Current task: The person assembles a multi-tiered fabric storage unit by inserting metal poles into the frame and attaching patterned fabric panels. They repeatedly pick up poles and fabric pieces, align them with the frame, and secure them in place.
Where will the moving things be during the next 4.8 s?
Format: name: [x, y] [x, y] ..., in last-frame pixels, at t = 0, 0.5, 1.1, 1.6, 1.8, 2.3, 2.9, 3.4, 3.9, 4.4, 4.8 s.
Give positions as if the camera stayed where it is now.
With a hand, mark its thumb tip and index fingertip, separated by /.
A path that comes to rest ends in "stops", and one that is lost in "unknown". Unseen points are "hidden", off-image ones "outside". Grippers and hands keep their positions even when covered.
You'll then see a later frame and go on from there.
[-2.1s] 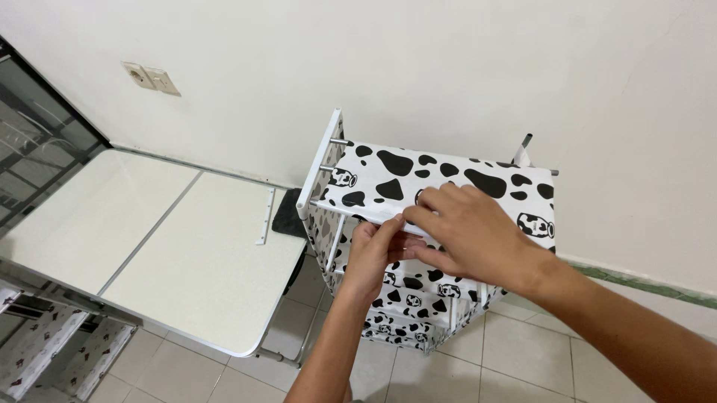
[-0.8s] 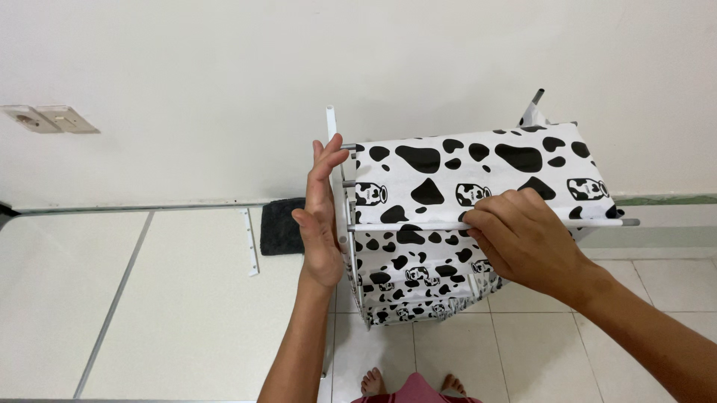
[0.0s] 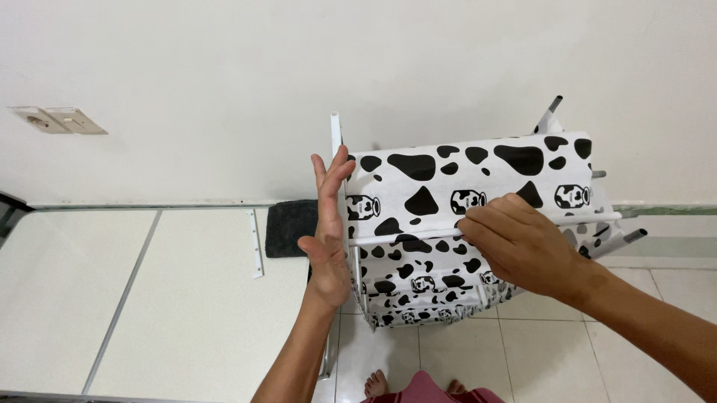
cow-print fabric shelf panel with metal poles: [470, 188] [475, 189] [480, 190] [483, 191] [480, 196] [478, 198] [473, 183] [481, 173] [486, 176] [486, 181] [490, 185]
left hand: [296, 245]/[350, 161] [366, 221]/[363, 172] [351, 224]/[365, 181] [307, 238]/[356, 178] [348, 227]/[353, 173] [358, 245]/[352, 177] [349, 244]/[350, 184] [351, 116]/[353, 119] [330, 116]/[338, 112] [328, 128]/[336, 107] [320, 117]/[342, 109]
right hand: [472, 236]/[463, 227] [471, 243]/[470, 225] [485, 245]/[493, 226] [496, 233]/[495, 224] [490, 242]/[490, 230] [428, 131]/[432, 129] [429, 118]/[436, 132] [443, 105]/[443, 114] [455, 112]/[458, 126] [451, 116]/[446, 122] [451, 118]/[452, 130]

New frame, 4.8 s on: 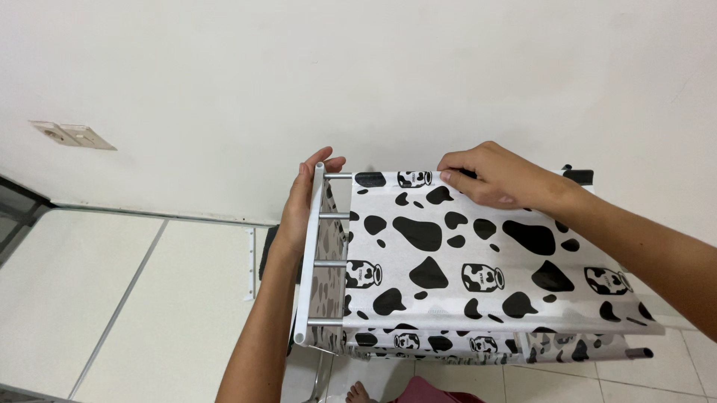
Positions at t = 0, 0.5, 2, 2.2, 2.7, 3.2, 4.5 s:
cow-print fabric shelf panel with metal poles: [479, 249] [484, 249] [473, 249] [473, 253] [467, 249] [462, 249] [468, 246]
left hand: [304, 165]/[332, 153] [308, 164]/[337, 152] [351, 176]/[350, 183] [350, 169]/[352, 178] [317, 153]/[351, 170] [323, 152]/[350, 173] [331, 151]/[355, 170]
right hand: [442, 175]/[444, 185] [438, 176]/[446, 189] [611, 160]/[591, 158] [609, 173]/[587, 172] [593, 180]/[576, 172] [591, 177]/[576, 175] [592, 161]/[583, 190]

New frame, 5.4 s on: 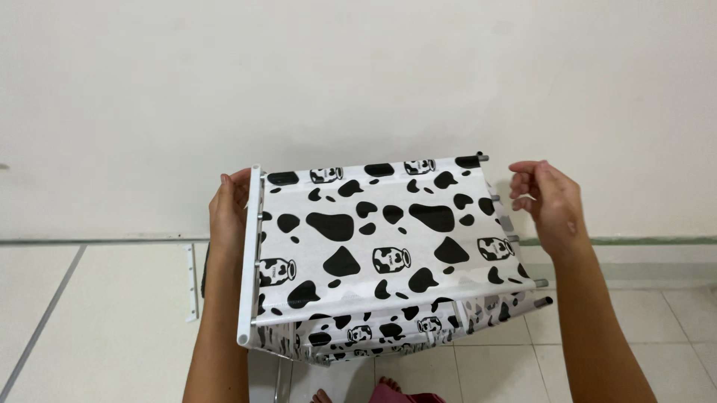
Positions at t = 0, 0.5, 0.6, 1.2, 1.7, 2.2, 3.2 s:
white plastic connector bar: [193, 282] [193, 282] [193, 282] [193, 282] [206, 283] [181, 302] [158, 310]
left hand: [225, 176]/[259, 174] [229, 263]/[236, 264] [224, 275]/[230, 276] [173, 340]/[180, 333] [157, 359]/[165, 354] [171, 351]/[182, 354] [149, 328]/[159, 320]
right hand: [545, 163]/[513, 172] [398, 232]/[393, 213] [302, 259]/[301, 232] [177, 307]/[187, 300] [202, 333]/[207, 318] [169, 353]/[177, 347] [154, 365]/[152, 358]

